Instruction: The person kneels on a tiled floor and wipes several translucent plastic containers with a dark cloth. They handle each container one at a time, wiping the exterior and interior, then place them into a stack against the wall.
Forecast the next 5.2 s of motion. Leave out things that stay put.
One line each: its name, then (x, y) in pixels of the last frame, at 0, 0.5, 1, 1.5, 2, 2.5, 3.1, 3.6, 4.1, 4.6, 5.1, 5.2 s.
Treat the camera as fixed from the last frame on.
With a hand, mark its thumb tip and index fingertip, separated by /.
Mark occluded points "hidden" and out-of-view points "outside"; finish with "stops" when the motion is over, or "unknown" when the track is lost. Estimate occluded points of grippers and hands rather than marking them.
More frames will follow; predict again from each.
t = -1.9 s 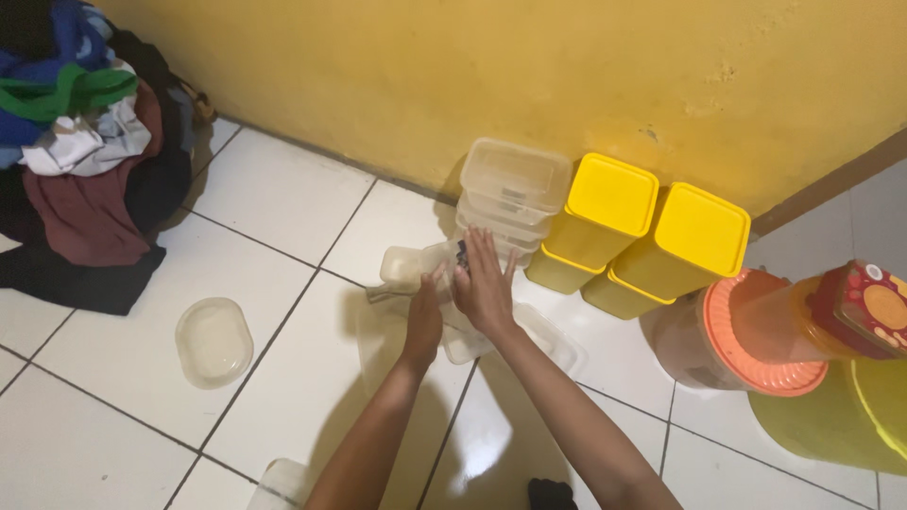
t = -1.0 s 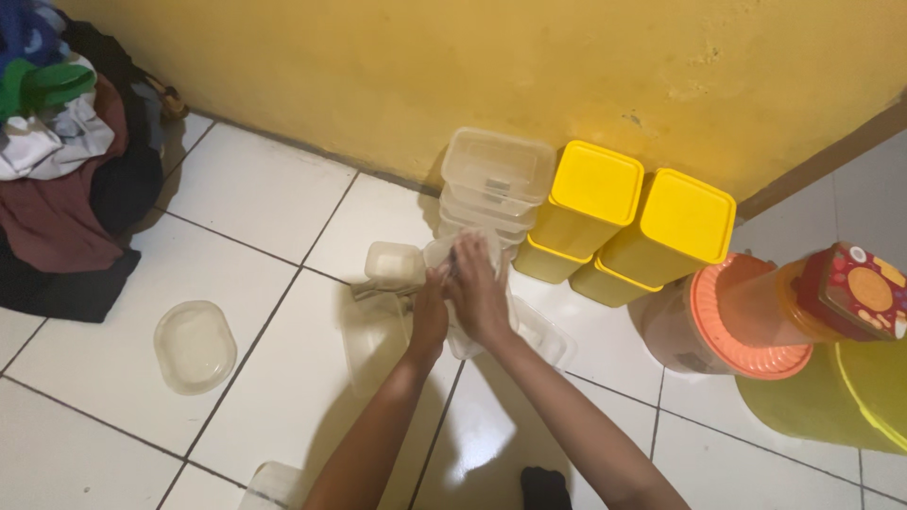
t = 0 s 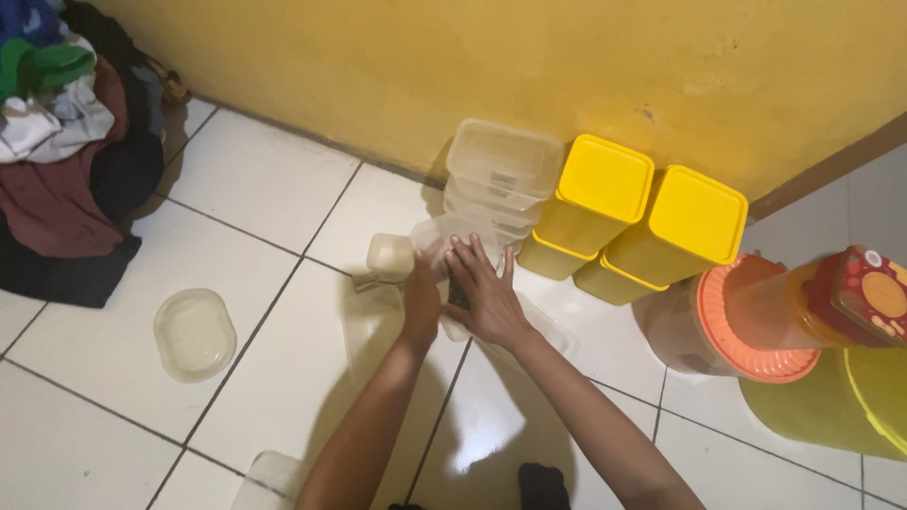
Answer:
dark dotted cloth: (459, 289) (463, 268) (452, 264) (474, 220) (459, 224) (451, 249) (566, 223) (600, 226) (599, 223) (610, 195) (517, 203) (481, 217)
translucent lid with round red sticker: (455, 252) (446, 254) (431, 258) (453, 276) (457, 261) (464, 240) (569, 189) (597, 204) (596, 205) (605, 199) (627, 178) (627, 178)
left hand: (416, 253)/(443, 240) (405, 238)/(369, 213) (406, 261)/(421, 247) (417, 270)/(428, 256) (413, 260)/(428, 250) (420, 247)/(438, 237) (540, 189)/(527, 165) (584, 223)/(561, 193) (592, 229)/(562, 195) (575, 241)/(549, 188) (505, 249)/(469, 193) (463, 261)/(424, 213)
right hand: (442, 315)/(447, 254) (465, 303)/(436, 276) (478, 287)/(447, 265) (502, 247)/(478, 222) (458, 290)/(444, 257) (445, 292)/(444, 246) (564, 245)/(554, 220) (598, 248)/(593, 224) (588, 252)/(594, 221) (610, 223)/(612, 191) (513, 232)/(506, 199) (480, 244)/(469, 210)

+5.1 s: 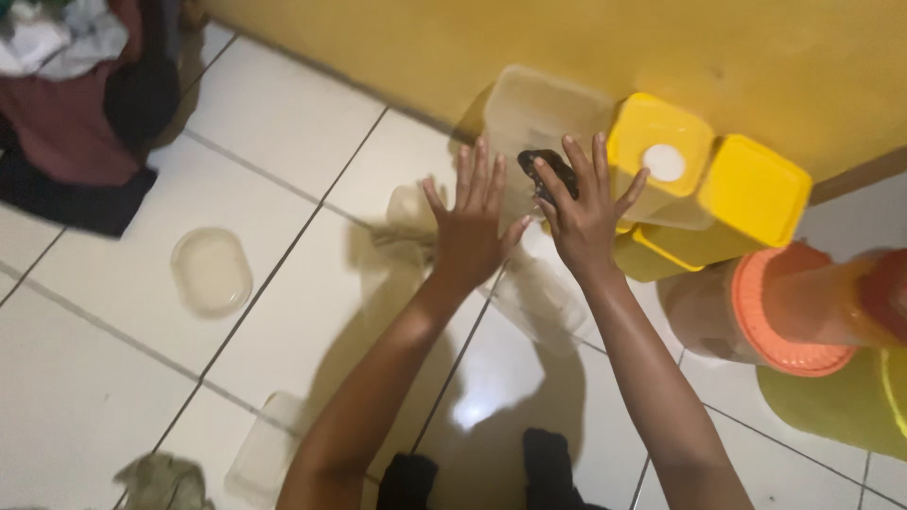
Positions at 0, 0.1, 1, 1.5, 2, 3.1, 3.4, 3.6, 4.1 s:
dark dotted cloth: (547, 173) (506, 185) (415, 237) (412, 234) (394, 242) (356, 272) (367, 255) (363, 249) (368, 231)
translucent rectangular container: (393, 305) (393, 305) (386, 275) (384, 269) (371, 277) (351, 277) (348, 272) (343, 265) (345, 259)
left hand: (528, 221)/(497, 157) (482, 230)/(446, 175) (425, 297)/(408, 262) (421, 307)/(411, 282) (362, 273)/(373, 256) (368, 301)/(329, 253) (371, 298)/(330, 247) (373, 295)/(325, 245) (383, 289)/(337, 245)
right hand: (538, 203)/(536, 167) (501, 214)/(495, 176) (422, 252)/(412, 226) (422, 247)/(416, 226) (403, 256)/(397, 234) (365, 302)/(350, 275) (374, 283)/(361, 258) (373, 276)/(360, 252) (370, 254)/(363, 224)

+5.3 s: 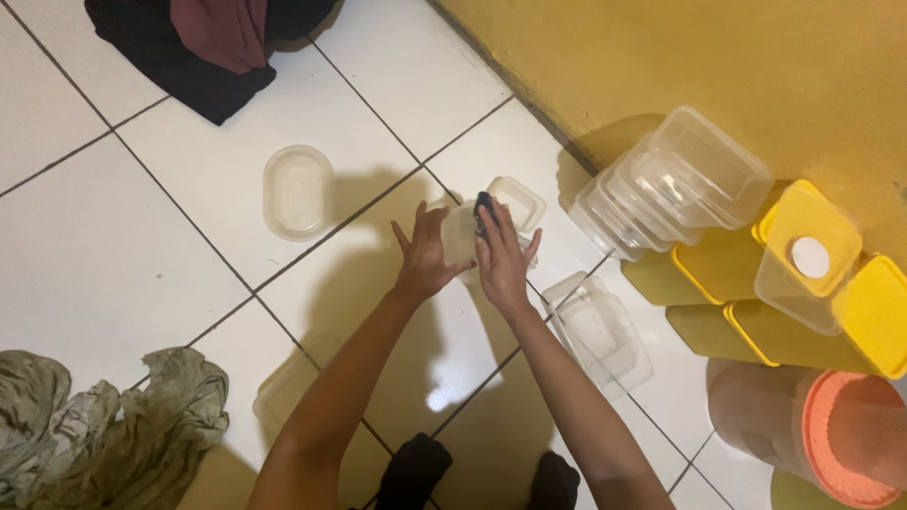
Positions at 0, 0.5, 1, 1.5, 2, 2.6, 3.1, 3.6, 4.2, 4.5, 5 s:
dark dotted cloth: (483, 213) (484, 231) (482, 237) (483, 234) (478, 219) (490, 216) (481, 225) (497, 213) (495, 222) (518, 211) (521, 214)
translucent rectangular container: (462, 237) (456, 250) (452, 253) (464, 249) (465, 241) (467, 237) (465, 244) (476, 239) (469, 242) (478, 230) (489, 225)
left hand: (473, 266)/(443, 211) (455, 284)/(422, 224) (443, 286)/(424, 228) (460, 280)/(446, 228) (481, 270)/(449, 214) (484, 265)/(451, 211) (470, 276)/(457, 211) (487, 277)/(452, 214) (476, 273)/(443, 217) (480, 261)/(440, 210) (488, 242)/(444, 218)
right hand: (479, 239)/(480, 208) (480, 255)/(483, 228) (475, 266)/(477, 238) (480, 260)/(482, 232) (476, 249)/(476, 220) (487, 251)/(486, 221) (481, 254)/(480, 227) (497, 243)/(496, 220) (496, 252)/(496, 226) (516, 240)/(516, 214) (507, 250)/(509, 216)

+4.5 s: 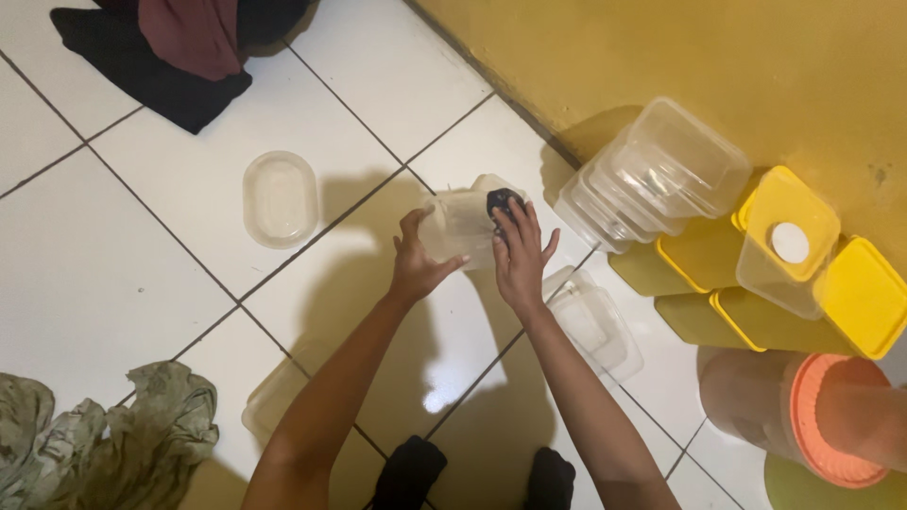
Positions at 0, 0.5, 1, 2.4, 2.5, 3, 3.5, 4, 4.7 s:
dark dotted cloth: (503, 208) (508, 211) (552, 219) (545, 245) stops
translucent lid with round red sticker: (789, 242) (789, 242) (789, 242) (789, 242) (789, 242) (789, 242) (789, 242) (791, 247) (549, 213)
translucent rectangular container: (462, 229) (473, 224) (489, 234) (476, 280) stops
left hand: (466, 260)/(424, 210) (473, 241)/(429, 219) (476, 271)/(444, 209) (488, 312)/(492, 243) (510, 306)/(510, 232) (614, 315)/(627, 227) (688, 346)/(723, 253) (665, 337)/(703, 245) (538, 280)/(548, 209)
right hand: (501, 238)/(500, 212) (493, 248)/(493, 214) (555, 216)/(560, 194) (543, 239)/(558, 214) (543, 242)/(565, 214) (619, 260)/(658, 224) (706, 291)/(764, 258) (752, 297)/(749, 263) (589, 232)/(572, 224)

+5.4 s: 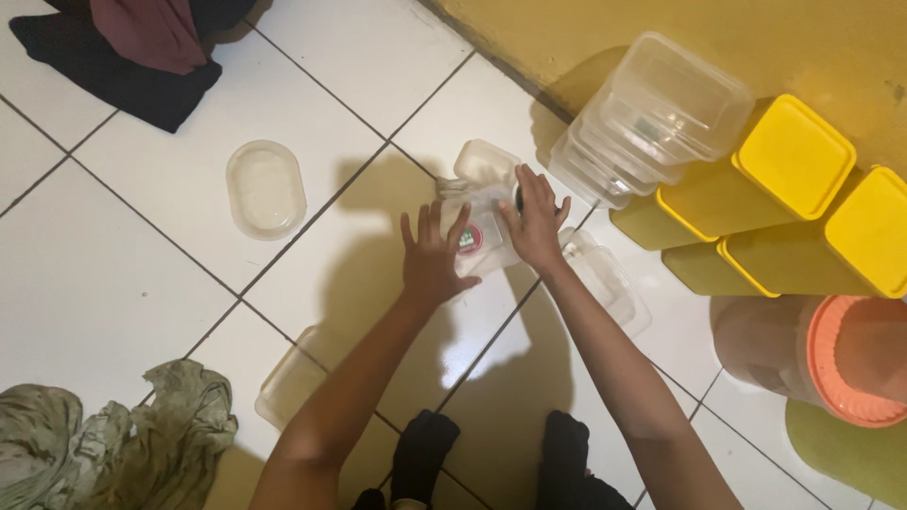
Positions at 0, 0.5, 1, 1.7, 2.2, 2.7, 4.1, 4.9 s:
translucent lid with round red sticker: (468, 238) (455, 252) stops
left hand: (478, 284)/(465, 203) (475, 295)/(449, 224) (464, 292)/(450, 220) (454, 298)/(445, 220) (454, 301)/(444, 222) (457, 298)/(434, 228) (429, 284)/(436, 230) (428, 279)/(436, 228)
right hand: (500, 204)/(519, 168) (486, 231)/(494, 198) (488, 241)/(498, 215) (492, 246)/(492, 235) (450, 259)/(456, 219) (447, 262)/(461, 218) (448, 252)/(460, 213) (440, 279)/(444, 229)

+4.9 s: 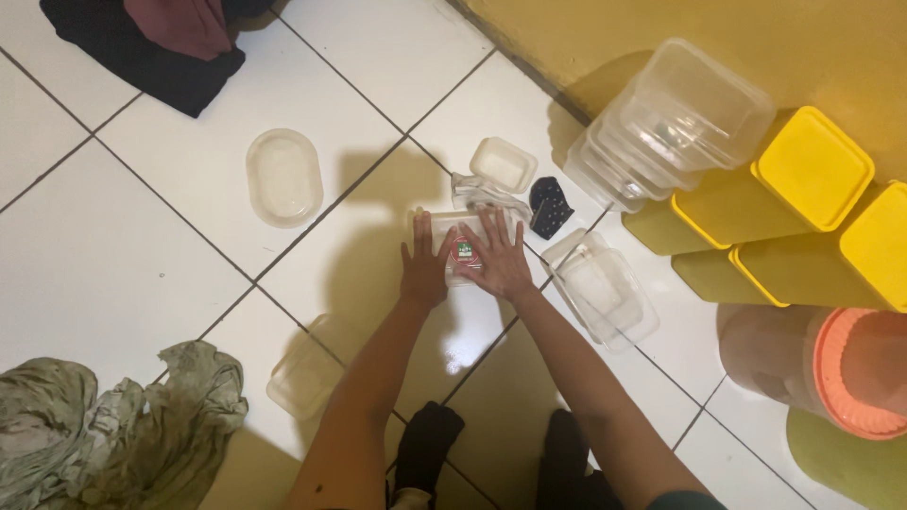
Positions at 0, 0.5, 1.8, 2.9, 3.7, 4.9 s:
translucent lid with round red sticker: (465, 249) (465, 249) (465, 244) (751, 83) (743, 100) (797, 93)
translucent rectangular container: (465, 252) (465, 253) (465, 248) (735, 100) (727, 116) (779, 110)
left hand: (441, 273)/(452, 223) (444, 284)/(451, 224) (463, 280)/(437, 211) (672, 134)/(725, 47) (667, 140)/(708, 90) (634, 139)/(651, 31)
right hand: (454, 274)/(461, 224) (473, 297)/(459, 234) (467, 265)/(478, 212) (737, 105)/(784, 60) (737, 123)/(769, 90) (657, 115)/(744, 33)

